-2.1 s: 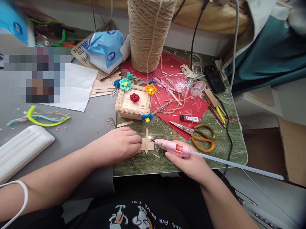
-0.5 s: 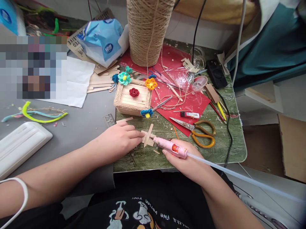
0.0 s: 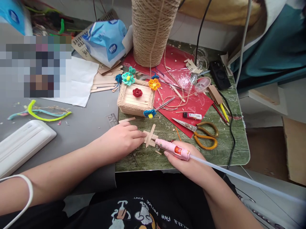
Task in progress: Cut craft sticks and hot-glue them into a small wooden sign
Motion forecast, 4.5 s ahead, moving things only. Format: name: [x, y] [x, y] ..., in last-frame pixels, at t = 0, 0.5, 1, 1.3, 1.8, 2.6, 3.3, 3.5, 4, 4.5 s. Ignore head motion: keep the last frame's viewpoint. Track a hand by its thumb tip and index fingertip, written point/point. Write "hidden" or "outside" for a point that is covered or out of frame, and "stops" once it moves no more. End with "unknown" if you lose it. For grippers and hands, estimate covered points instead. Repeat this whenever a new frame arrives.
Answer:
pink hot glue gun: [173, 149] [173, 150] [172, 152] [173, 152] [177, 153] [179, 148] [170, 144] stops

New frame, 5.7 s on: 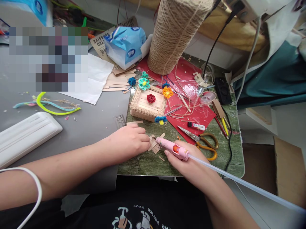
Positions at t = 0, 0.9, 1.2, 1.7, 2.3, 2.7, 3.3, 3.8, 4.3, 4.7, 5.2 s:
pink hot glue gun: [173, 148] [173, 150] [174, 151] [181, 158] [179, 157] [181, 158] [182, 160] [180, 157] [184, 160] [187, 157] [188, 157]
left hand: [146, 145]/[147, 147] [145, 145]/[147, 147] [145, 146]/[147, 147] [146, 144]/[149, 147] [146, 144]/[150, 147] [147, 144]/[150, 147] [148, 143]/[151, 148] [147, 144]/[150, 148] [147, 144]/[150, 147] [151, 149]/[148, 141] [151, 147]/[153, 138]
right hand: [168, 152]/[179, 159] [168, 154]/[179, 160] [169, 155]/[180, 161] [178, 162]/[187, 167] [179, 161]/[186, 166] [180, 163]/[186, 167] [183, 165]/[187, 170] [178, 160]/[184, 166] [176, 161]/[176, 162] [178, 158]/[174, 152] [178, 158]/[175, 150]

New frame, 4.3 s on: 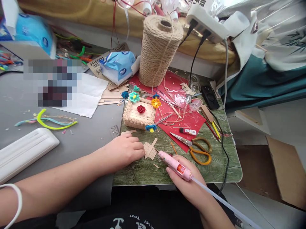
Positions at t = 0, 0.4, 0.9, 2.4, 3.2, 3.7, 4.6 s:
left hand: [139, 152]/[142, 155] [143, 157]/[140, 149] [143, 155]/[146, 146] [142, 152]/[145, 151] stops
right hand: [168, 167]/[169, 168] [170, 164]/[168, 158] [170, 164]/[168, 157] [168, 168]/[167, 165] [166, 167]/[166, 168] [167, 168]/[173, 174] [167, 165]/[173, 173]

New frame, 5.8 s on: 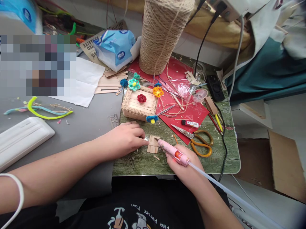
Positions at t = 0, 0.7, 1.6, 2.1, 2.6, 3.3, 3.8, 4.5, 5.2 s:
pink hot glue gun: [174, 152] [174, 153] [173, 162] [174, 162] [174, 165] [174, 166] [177, 164] [176, 164] [177, 166]
right hand: [168, 155]/[175, 161] [168, 156]/[174, 162] [170, 164]/[176, 171] [170, 165]/[176, 171] [173, 169]/[178, 174] [173, 170]/[178, 175] [170, 166]/[175, 172] [173, 166]/[179, 173] [175, 169]/[181, 176]

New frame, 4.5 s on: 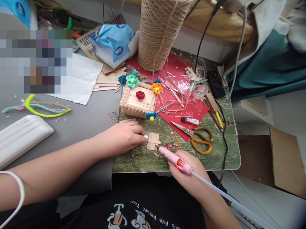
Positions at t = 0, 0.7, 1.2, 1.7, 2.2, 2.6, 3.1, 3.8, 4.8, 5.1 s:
pink hot glue gun: [176, 160] [176, 163] [176, 162] [176, 159] [177, 155] [176, 153] [177, 152] [177, 148] [177, 152] [177, 153]
right hand: [172, 163]/[178, 169] [174, 166]/[180, 173] [173, 165]/[179, 171] [172, 162]/[179, 168] [172, 157]/[177, 164] [174, 156]/[180, 162] [174, 155]/[180, 161] [174, 151]/[178, 158] [174, 156]/[181, 162] [175, 157]/[181, 163]

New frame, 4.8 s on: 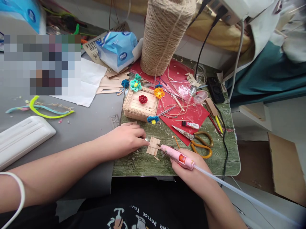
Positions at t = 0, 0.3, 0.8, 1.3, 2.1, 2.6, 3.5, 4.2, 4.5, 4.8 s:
pink hot glue gun: [178, 156] [178, 157] [178, 157] [178, 156] [178, 155] [178, 156] [233, 151] [224, 135] [222, 131] [220, 128]
right hand: [174, 160]/[181, 166] [175, 161]/[181, 167] [175, 161]/[180, 166] [176, 159]/[180, 166] [174, 159]/[179, 165] [175, 159]/[179, 165] [220, 148]/[218, 144] unknown

